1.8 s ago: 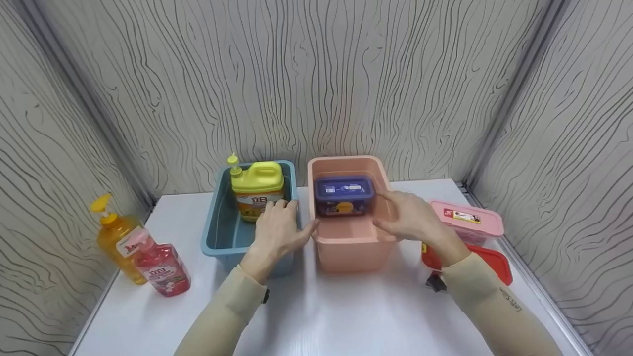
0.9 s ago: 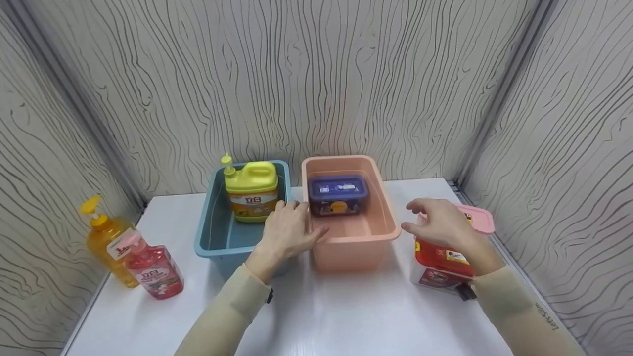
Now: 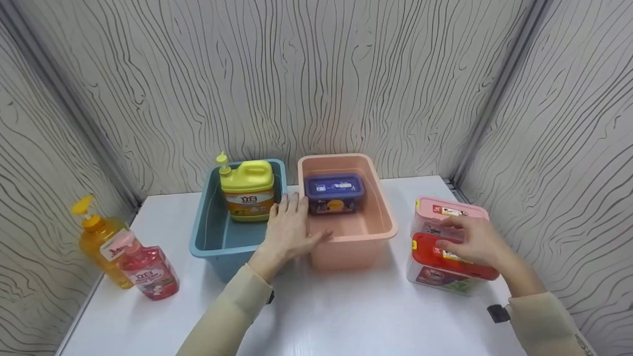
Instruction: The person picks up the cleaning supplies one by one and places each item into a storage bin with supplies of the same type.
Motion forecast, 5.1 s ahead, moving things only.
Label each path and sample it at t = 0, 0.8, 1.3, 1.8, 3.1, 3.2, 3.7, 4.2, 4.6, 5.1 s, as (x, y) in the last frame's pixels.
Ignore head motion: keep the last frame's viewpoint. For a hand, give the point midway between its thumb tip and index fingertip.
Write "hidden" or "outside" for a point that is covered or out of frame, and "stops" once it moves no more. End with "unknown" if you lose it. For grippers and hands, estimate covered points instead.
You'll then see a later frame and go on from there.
red-lidded detergent pod box: (449, 263) (448, 263) (446, 262) (446, 261) (446, 256) (446, 254) (447, 246) (445, 237) (444, 228) (442, 215)
right hand: (443, 243) (454, 265) (452, 267) (453, 268) (455, 261) (455, 259) (456, 250) (453, 241) (454, 232) (452, 219)

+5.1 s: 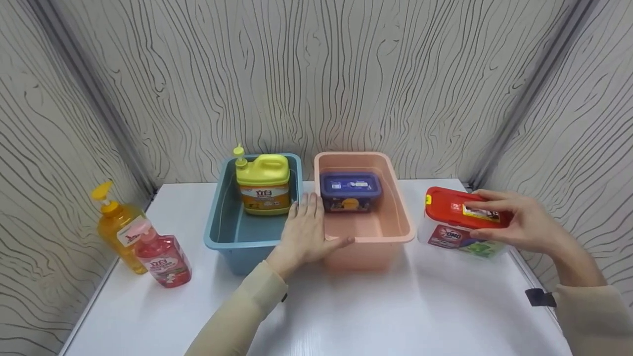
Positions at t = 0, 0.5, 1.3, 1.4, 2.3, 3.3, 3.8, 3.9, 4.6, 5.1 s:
red-lidded detergent pod box: (465, 222) (464, 211) (446, 196) (441, 195) (399, 182) (371, 175) (362, 178) (362, 179) (359, 183) (357, 188)
right hand: (475, 227) (477, 215) (455, 198) (450, 197) (407, 183) (379, 176) (371, 179) (370, 179) (368, 184) (363, 189)

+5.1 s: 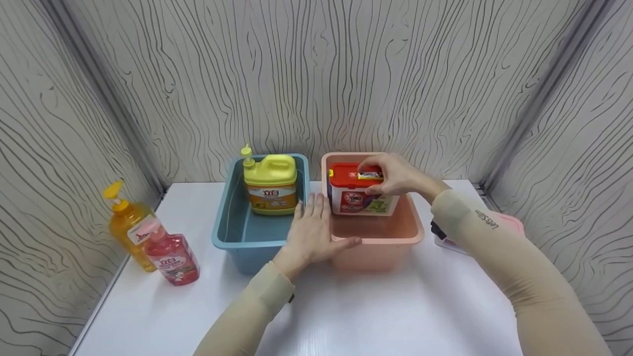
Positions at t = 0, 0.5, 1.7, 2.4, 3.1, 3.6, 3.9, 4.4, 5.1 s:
red-lidded detergent pod box: (364, 189) (364, 191) (362, 202) (362, 207) (362, 209) stops
right hand: (370, 190) (370, 191) (367, 204) (369, 211) (365, 213) (363, 209) (365, 204) (375, 200) (393, 196)

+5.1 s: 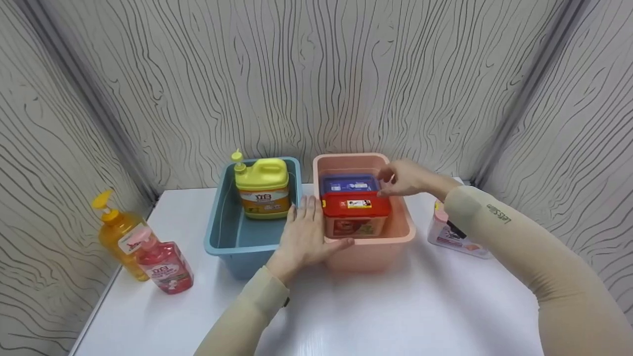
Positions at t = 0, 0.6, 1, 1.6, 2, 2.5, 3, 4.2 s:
right hand: (385, 196) (409, 194) (423, 193) (441, 194) (451, 198) (458, 207) (467, 218) (473, 226)

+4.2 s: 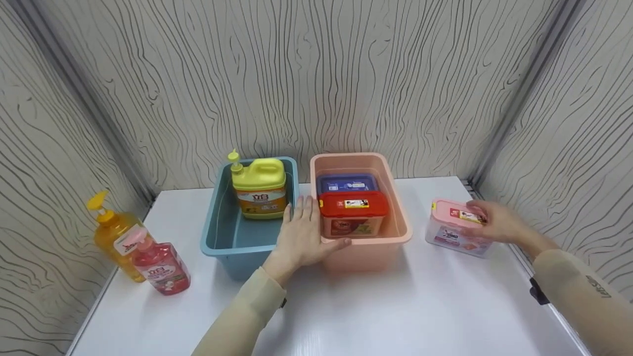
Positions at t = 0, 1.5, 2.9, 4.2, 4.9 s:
pink-lidded detergent pod box: (465, 227) (463, 227) (467, 230) (464, 213) (461, 203)
right hand: (470, 225) (466, 228) (471, 228) (469, 214) (469, 204)

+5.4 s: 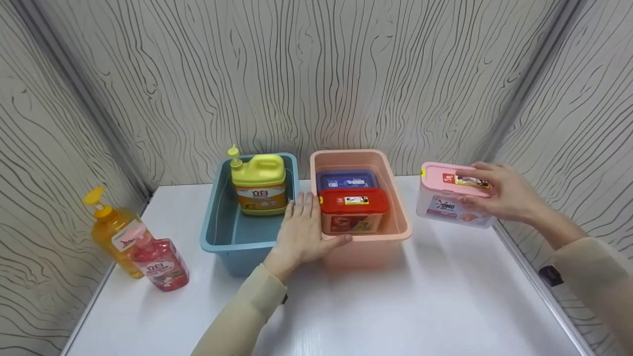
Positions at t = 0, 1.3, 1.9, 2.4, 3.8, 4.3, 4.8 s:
pink-lidded detergent pod box: (458, 195) (431, 179) (409, 181) (396, 182) (364, 204) (363, 207) (360, 209)
right hand: (464, 196) (439, 181) (418, 182) (405, 184) (371, 206) (370, 211) (368, 216)

